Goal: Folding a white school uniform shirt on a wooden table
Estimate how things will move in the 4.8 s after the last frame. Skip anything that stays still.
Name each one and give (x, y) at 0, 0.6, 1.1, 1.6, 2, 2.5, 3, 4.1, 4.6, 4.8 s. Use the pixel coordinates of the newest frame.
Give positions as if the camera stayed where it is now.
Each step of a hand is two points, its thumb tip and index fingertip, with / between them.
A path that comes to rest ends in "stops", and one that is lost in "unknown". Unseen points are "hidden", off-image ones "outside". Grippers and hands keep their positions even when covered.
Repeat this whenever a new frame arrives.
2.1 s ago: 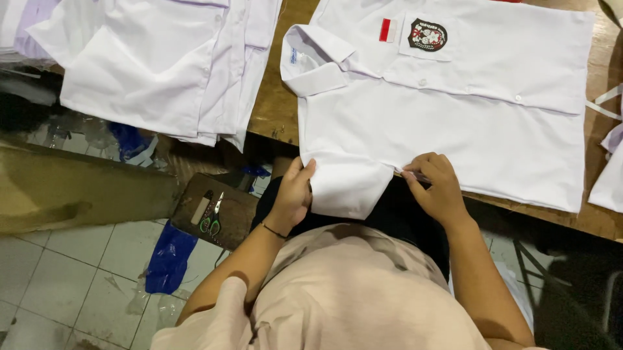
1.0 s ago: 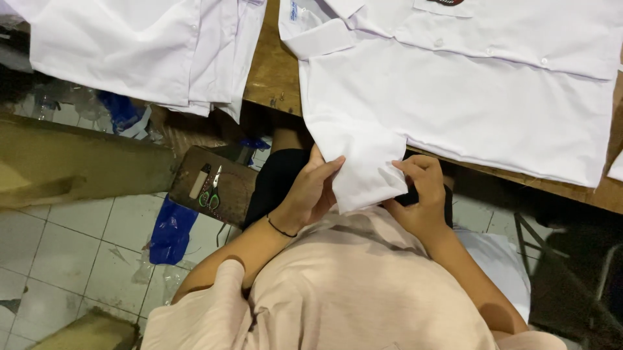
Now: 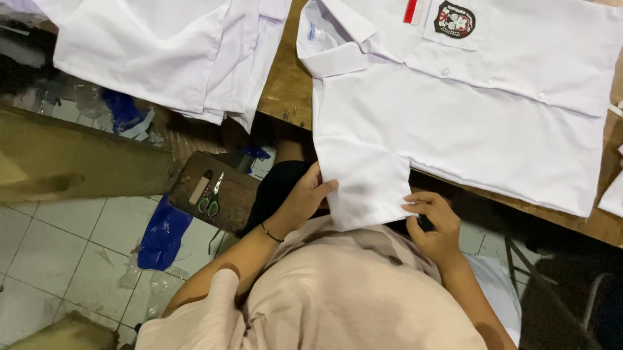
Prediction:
white short-sleeved uniform shirt with badge: (458, 97) (453, 88) (437, 71) (428, 64) (431, 63) (472, 73) (496, 79) (495, 67) outside outside
left hand: (338, 179)/(338, 156) (310, 77)/(308, 51) (303, 64)/(300, 60) (301, 61)/(294, 66) (300, 58)/(292, 60) (310, 60)/(304, 52) (328, 55)/(317, 10) outside outside unknown
right hand: (408, 211)/(403, 208) (364, 89)/(363, 80) (317, 14)/(318, 3) (321, 3)/(322, 2) (324, 11)/(324, 3) (337, 93)/(347, 72) (339, 77)/(360, 68) (457, 61)/(463, 54) unknown

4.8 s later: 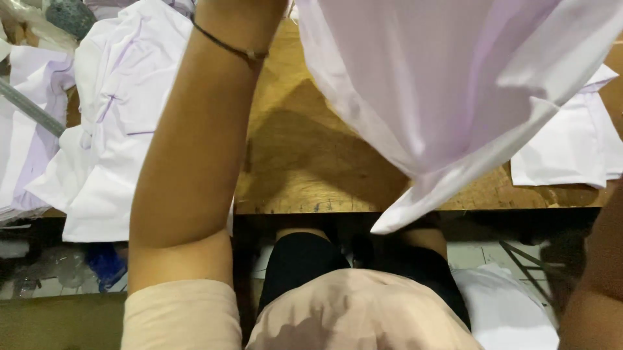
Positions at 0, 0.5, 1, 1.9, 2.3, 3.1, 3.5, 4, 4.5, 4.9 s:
white short-sleeved uniform shirt with badge: (414, 99) (363, 130) (341, 152) (376, 156) (379, 152) (370, 148) (369, 149) (370, 154) (378, 152) (383, 142)

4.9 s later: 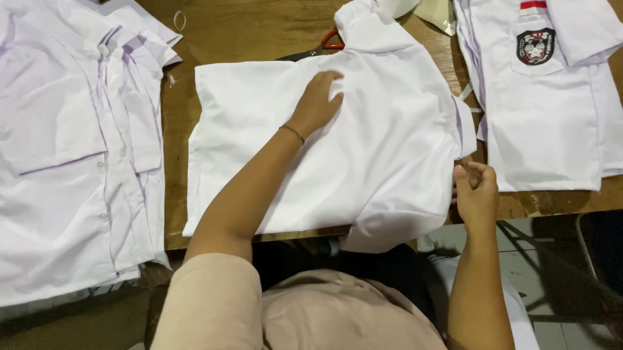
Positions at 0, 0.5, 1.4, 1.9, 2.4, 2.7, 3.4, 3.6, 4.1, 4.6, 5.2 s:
white short-sleeved uniform shirt with badge: (331, 146) (318, 144) (322, 149) (324, 148) (324, 150) (325, 142) (323, 133) (320, 133) (312, 145) (309, 146) (314, 145)
left hand: (340, 94)/(340, 75) (292, 215)/(290, 192) (337, 192)/(337, 178) (348, 184)/(348, 182) (334, 186)/(331, 188) (336, 185)/(334, 183) (333, 180)/(332, 178) (327, 193)/(332, 190) (214, 246)/(225, 226) (212, 251)/(226, 239) (275, 259)/(286, 251)
right hand: (457, 166)/(467, 167) (431, 229)/(459, 205) (402, 207)/(404, 196) (397, 189)/(400, 189) (441, 179)/(441, 185) (410, 186)/(416, 193) (363, 182)/(368, 185) (370, 187)/(366, 181) (412, 229)/(388, 227) (399, 244)/(382, 229) (409, 240)/(392, 229)

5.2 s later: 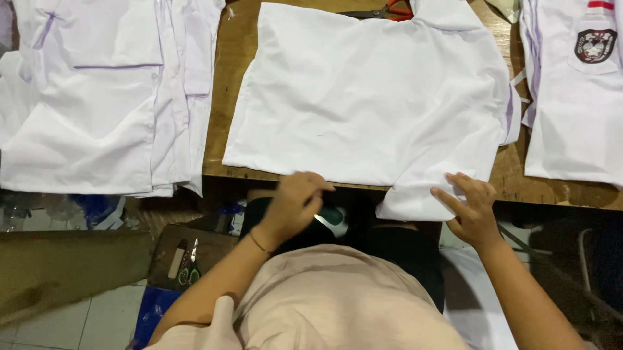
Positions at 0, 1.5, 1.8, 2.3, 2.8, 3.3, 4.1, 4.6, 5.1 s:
white short-sleeved uniform shirt with badge: (370, 100) (381, 91) (383, 92) (378, 93) (377, 92) (376, 92) (382, 95) (383, 96) (375, 93)
left hand: (319, 197)/(332, 190) (388, 139)/(387, 118) (336, 132)/(317, 136) (312, 143)/(294, 139) (234, 145)/(225, 134) (237, 107)/(237, 118) (271, 121)/(267, 97) (253, 118)/(263, 109) (291, 127)/(290, 115)
right hand: (445, 206)/(432, 192) (483, 140)/(482, 156) (494, 152)/(495, 170) (487, 151)/(489, 160) (498, 148)/(499, 147) (504, 134)/(507, 138) (490, 128)/(497, 115) (473, 108)/(477, 115) (472, 81)/(474, 70)

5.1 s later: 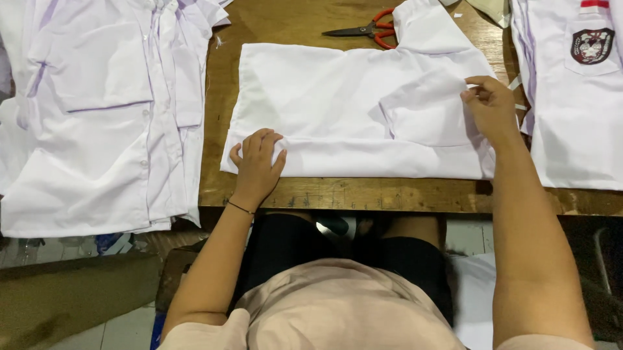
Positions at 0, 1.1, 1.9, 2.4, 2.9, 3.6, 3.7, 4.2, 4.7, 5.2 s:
left hand: (282, 153)/(280, 141) (384, 108)/(386, 95) (396, 130)/(383, 104) (394, 133)/(371, 86) (392, 150)/(409, 154) (408, 146)/(412, 137) (406, 150)/(413, 141) (410, 160)/(416, 144) (406, 156)/(410, 148) (400, 165)/(417, 153)
right hand: (464, 93)/(465, 82) (431, 159)/(451, 130) (446, 120)/(456, 92) (463, 125)/(461, 110) (485, 150)/(469, 153) (458, 164)/(476, 139) (459, 169)/(474, 136) (466, 163)/(477, 152) (470, 166)/(479, 148) (463, 172)/(469, 155)

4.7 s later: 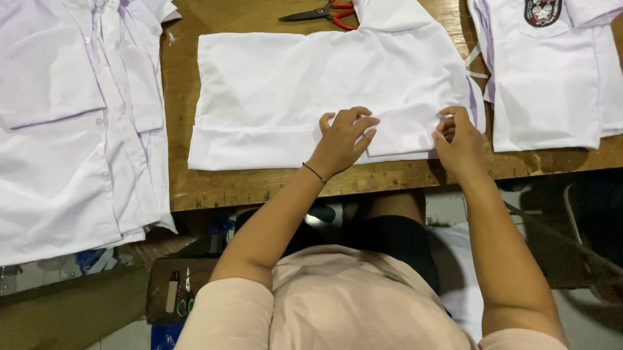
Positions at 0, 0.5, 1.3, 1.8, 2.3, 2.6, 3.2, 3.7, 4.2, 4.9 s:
white short-sleeved uniform shirt with badge: (334, 97) (332, 98) (336, 97) (333, 96) (329, 96) (326, 98) (329, 91) (331, 102) (331, 113) (340, 117)
left hand: (373, 133)/(376, 124) (367, 142)/(383, 128) (361, 144)/(378, 102) (360, 141)/(381, 114) (202, 60)/(200, 39) (205, 43)/(184, 33) (205, 43)/(196, 40) (184, 82)/(186, 74) (182, 110)/(197, 111) (234, 68)/(233, 71)
right hand: (436, 136)/(443, 118) (430, 143)/(434, 125) (370, 179)/(370, 145) (367, 190)/(357, 174) (435, 34)/(437, 28) (430, 9)/(440, 3) (441, 3)/outside (457, 75)/(458, 72) (456, 114)/(445, 111) (453, 60)/(467, 49)

